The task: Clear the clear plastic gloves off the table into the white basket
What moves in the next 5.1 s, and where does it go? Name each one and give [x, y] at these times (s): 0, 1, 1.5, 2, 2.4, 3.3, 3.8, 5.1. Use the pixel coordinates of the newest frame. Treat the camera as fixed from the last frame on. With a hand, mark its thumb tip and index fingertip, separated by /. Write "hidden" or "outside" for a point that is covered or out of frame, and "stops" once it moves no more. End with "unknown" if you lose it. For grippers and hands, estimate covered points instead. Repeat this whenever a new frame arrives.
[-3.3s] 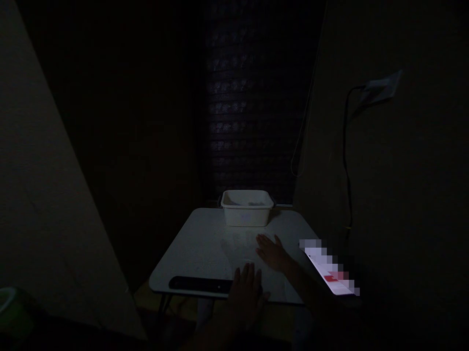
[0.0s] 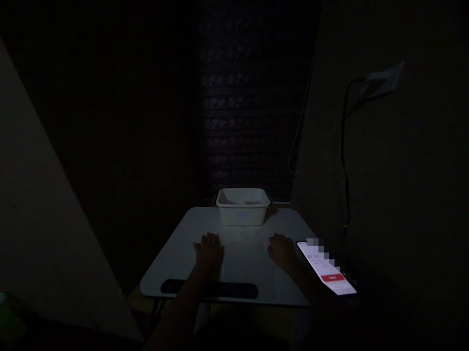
left hand: [223, 247]/[217, 237] [269, 319]/[271, 296] [267, 327]/[270, 299] [262, 305]/[258, 298] [276, 319]/[277, 282] [281, 338]/[274, 295] [284, 336]/[274, 298] [220, 246]/[220, 247]
right hand: [269, 247]/[268, 245] [275, 248]/[271, 239] [259, 240]/[257, 235] [256, 236]/[252, 238] [258, 255]/[258, 240] [251, 248]/[256, 232] [247, 241]/[253, 226] [263, 248]/[258, 234]

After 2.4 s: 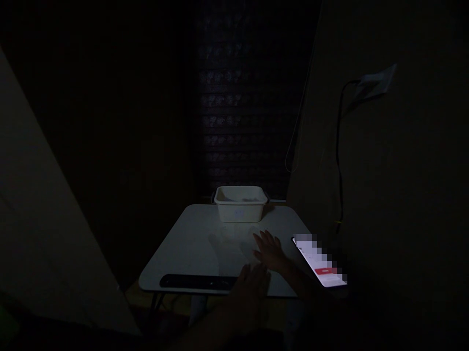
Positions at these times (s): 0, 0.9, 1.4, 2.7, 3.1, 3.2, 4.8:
clear plastic glove: [239, 253] [239, 253] [239, 253] [239, 253] [238, 252] [238, 252] [229, 253]
left hand: [271, 309]/[272, 275] [275, 326]/[269, 287] [278, 324]/[269, 290] [218, 241]/[218, 242] [217, 239]/[213, 240] [217, 237]/[214, 239] [215, 228]/[218, 239]
right hand: [254, 250]/[255, 235] [248, 243]/[253, 228] [244, 237]/[250, 223] [259, 243]/[255, 230] [257, 250]/[250, 235] [259, 249]/[252, 235] [225, 262]/[224, 256]

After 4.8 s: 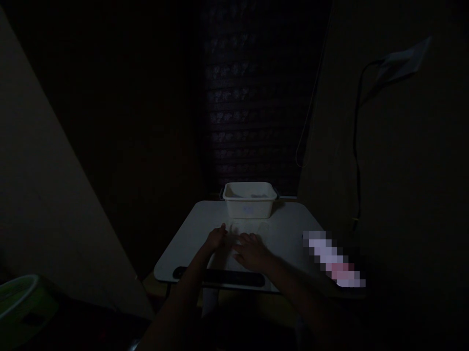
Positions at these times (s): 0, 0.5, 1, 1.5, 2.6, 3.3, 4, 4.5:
clear plastic glove: [239, 249] [247, 250] [249, 250] [245, 250] [250, 249] stops
left hand: [224, 224]/[228, 235] [232, 222]/[235, 236] [229, 223]/[233, 233] [234, 252]/[233, 240] [233, 251]/[233, 240] [231, 258]/[232, 247] [250, 249]/[247, 236] [236, 254]/[239, 248]
right hand: [235, 257]/[234, 251] [254, 251]/[250, 242] [267, 247]/[262, 238] [247, 244]/[245, 235] [240, 244]/[242, 233] [280, 245]/[275, 236] [270, 246]/[266, 237] [273, 246]/[265, 237]

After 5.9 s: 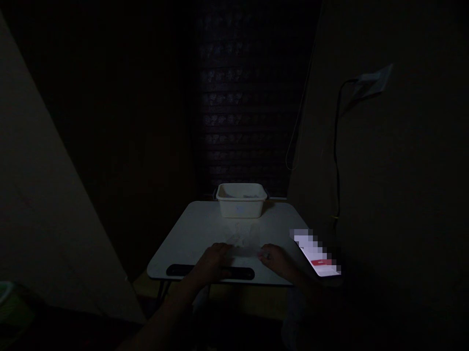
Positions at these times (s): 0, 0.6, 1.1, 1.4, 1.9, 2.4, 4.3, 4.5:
clear plastic glove: [242, 244] [244, 240] [248, 240] [249, 242] [249, 243] [248, 247] [252, 247] [254, 247]
left hand: [230, 272]/[235, 247] [231, 243]/[230, 248] [234, 241]/[231, 241] [236, 245]/[233, 242] [234, 246]/[231, 239] [230, 250]/[230, 242] unknown

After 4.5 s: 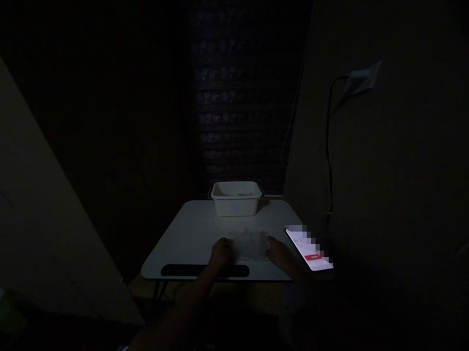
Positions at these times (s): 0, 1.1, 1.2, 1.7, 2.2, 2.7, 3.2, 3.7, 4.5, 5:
left hand: [231, 252]/[232, 245] [236, 246]/[233, 239] [236, 247]/[233, 239] [234, 250]/[233, 241] [236, 250]/[234, 247] [234, 243]/[233, 246] [254, 247]/[249, 235] [253, 243]/[251, 232] [254, 245]/[245, 232] [251, 242]/[244, 231]
right hand: [269, 252]/[265, 240] [272, 244]/[271, 239] [272, 245]/[272, 239] [271, 245]/[271, 239] [272, 250]/[268, 240] [275, 244]/[272, 232] [258, 245]/[258, 234] [259, 240]/[257, 230] [257, 244]/[258, 233] [262, 242]/[257, 236]

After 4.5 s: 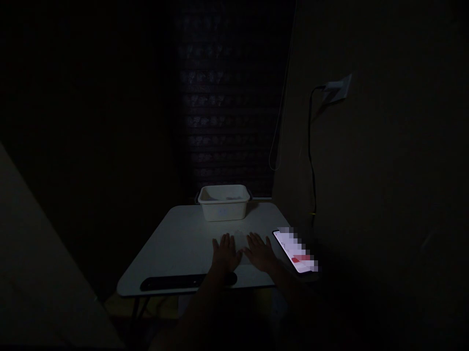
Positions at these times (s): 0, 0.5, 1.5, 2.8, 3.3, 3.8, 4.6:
right hand: [245, 250]/[246, 237] [249, 247]/[245, 241] [241, 249]/[239, 240] [257, 240]/[255, 239] [246, 247]/[247, 237] [247, 247]/[246, 236] [241, 247]/[239, 237]

